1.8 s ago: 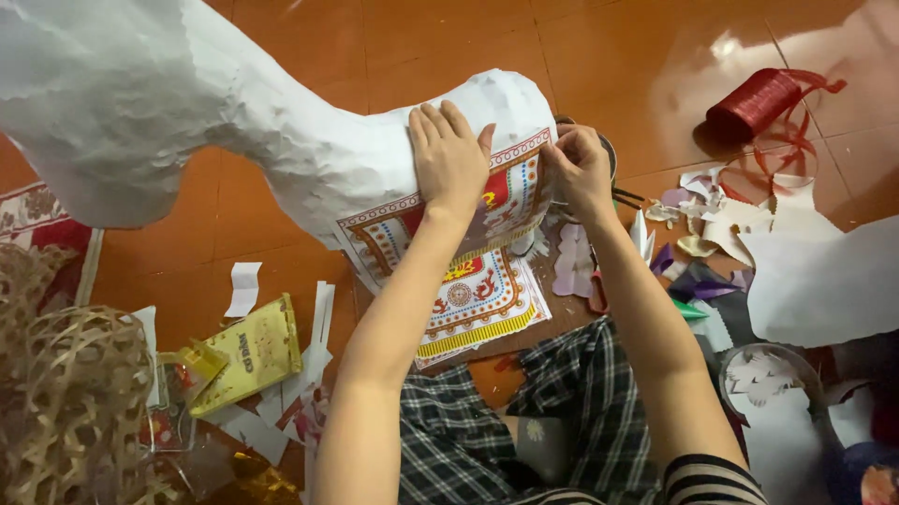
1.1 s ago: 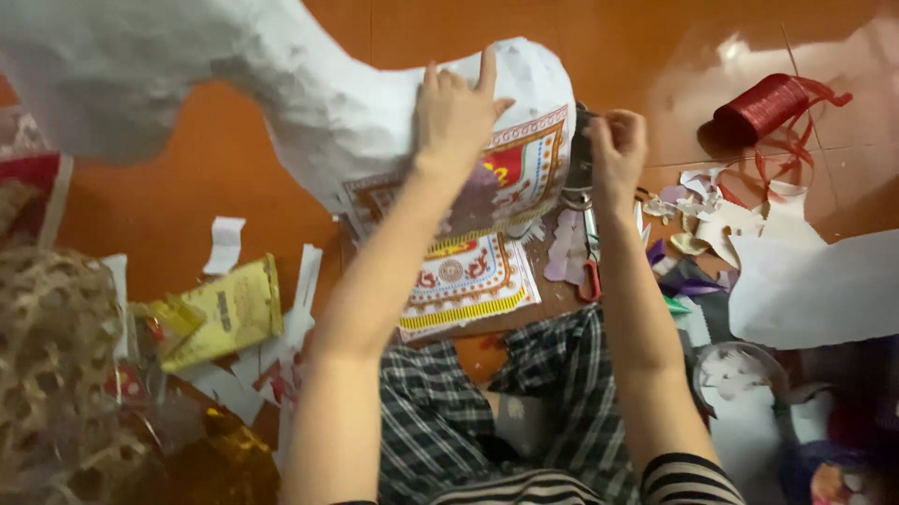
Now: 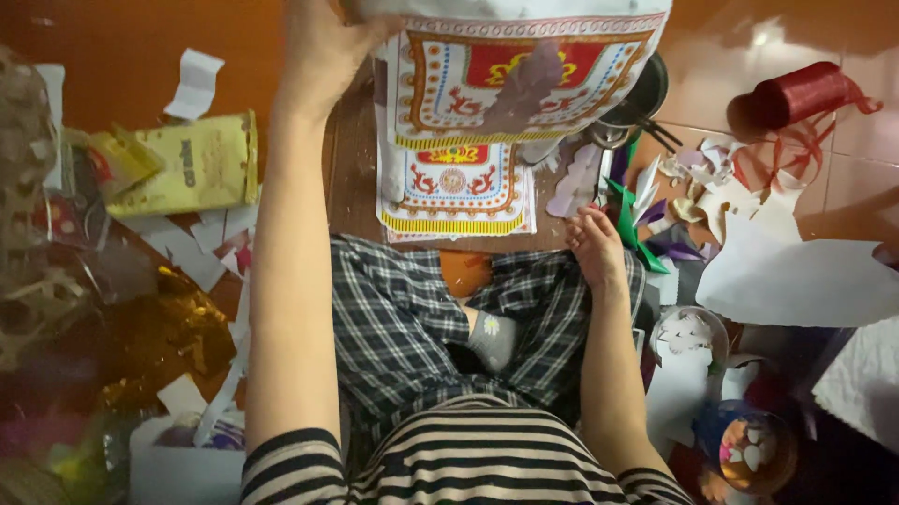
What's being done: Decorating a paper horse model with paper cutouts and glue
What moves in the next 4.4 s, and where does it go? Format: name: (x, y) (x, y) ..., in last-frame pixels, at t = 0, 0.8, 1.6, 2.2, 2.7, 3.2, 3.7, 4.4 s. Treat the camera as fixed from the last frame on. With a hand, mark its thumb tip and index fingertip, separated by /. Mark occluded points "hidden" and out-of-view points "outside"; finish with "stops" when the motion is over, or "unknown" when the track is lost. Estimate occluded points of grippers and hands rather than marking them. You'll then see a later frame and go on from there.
white paper horse model: hidden (528, 27) outside stops
narrow white paper strip: (295, 163) (295, 163) (295, 163) (301, 186) (375, 160) (364, 176) (323, 106) outside
right hand: (586, 216)/(582, 211) (528, 159)/(548, 146) (481, 212)/(486, 214) (470, 212)/(476, 216) (426, 207)/(427, 208) (405, 184)/(409, 177) outside outside

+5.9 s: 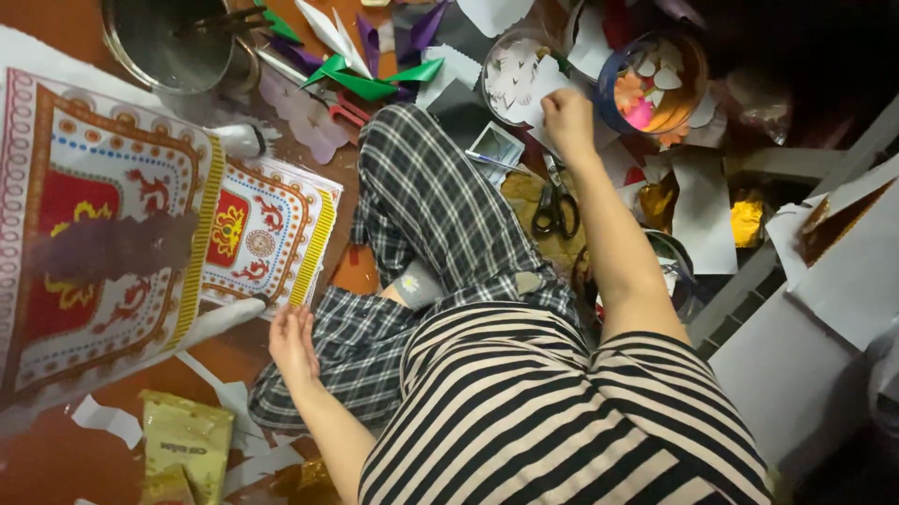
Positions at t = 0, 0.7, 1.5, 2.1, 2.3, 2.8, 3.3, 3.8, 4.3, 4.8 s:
white paper scrap sheet: (555, 98) (551, 101) (592, 161) stops
spiky paper eye cutout: hidden hidden hidden (530, 75) (530, 71) (529, 70) (370, 221) (404, 212) (411, 53) (325, 79)
left hand: (289, 311)/(288, 304) (292, 311)/(290, 303) (293, 311)/(286, 302) (300, 311)/(291, 304) (300, 313)/(292, 306) (306, 313)/(298, 304) (363, 233)/(329, 204) (392, 230)/(385, 211) (304, 320)/(305, 325) (277, 350)/(294, 365)
right hand: (542, 97)/(538, 108) (531, 147)/(566, 90) (511, 110)/(524, 109) (509, 101)/(519, 93) (531, 94)/(528, 98) (520, 92)/(517, 91) (382, 217)/(387, 208) (417, 200)/(418, 193) (420, 61)/(412, 54) (184, 82)/(209, 87)

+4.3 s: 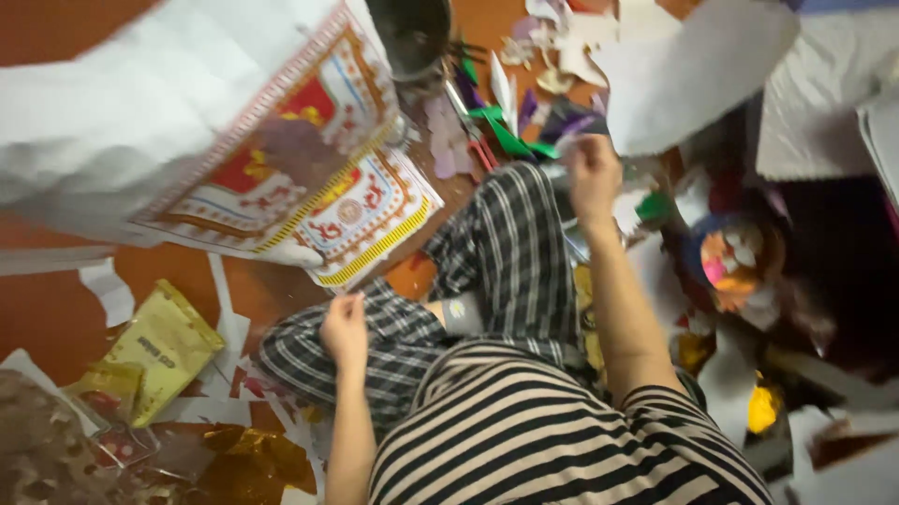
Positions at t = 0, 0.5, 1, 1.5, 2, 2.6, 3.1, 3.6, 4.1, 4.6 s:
white paper horse model: (197, 119) (197, 119) (197, 119) (197, 119) (197, 119) (197, 119) (197, 119) (197, 119) (310, 30) (335, 56)
spiky paper eye cutout: (573, 140) (506, 120) (444, 102) (404, 169) (306, 171) outside outside hidden hidden hidden
left hand: (361, 295)/(359, 300) (332, 307)/(335, 328) (326, 300)/(329, 317) (333, 268)/(299, 262) (191, 350)/(189, 360) outside outside unknown
right hand: (576, 149)/(574, 141) (385, 73)/(395, 85) (441, 108)/(435, 107) (352, 246)/(313, 194) (199, 335)/(180, 333) outside outside (203, 137)/(213, 142) (425, 164)/(421, 139) (409, 153)/(401, 123)

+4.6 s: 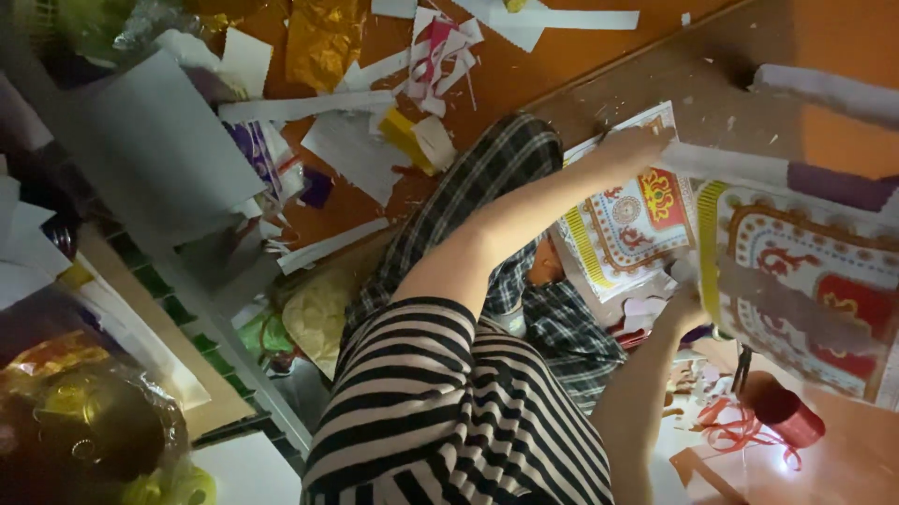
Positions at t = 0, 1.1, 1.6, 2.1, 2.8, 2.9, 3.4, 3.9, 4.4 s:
white paper horse model: (829, 252) outside stops
cream folded paper strip: (434, 142) (584, 193) (633, 319) (620, 256) (631, 233) (627, 234) (629, 219) (617, 212) (619, 205)
thin dark glue brush: (801, 410) (801, 410) (801, 410) hidden hidden hidden (682, 389) (705, 250) (641, 274)
left hand: (653, 165)/(671, 139) (553, 178)/(559, 154) (592, 312)/(607, 293) (620, 266)/(602, 240) (605, 246)/(608, 223) (596, 254)/(608, 228) (602, 249)/(608, 221) (585, 239)/(587, 222) (581, 234)/(575, 223)
right hand: (668, 255)/(708, 264) (590, 315)/(610, 279) (691, 311)/(692, 305) (756, 355)/(761, 354) (693, 367)/(698, 357) (687, 369)/(690, 357) (631, 356)/(642, 342) (635, 272)/(653, 243) (578, 308)/(596, 280)

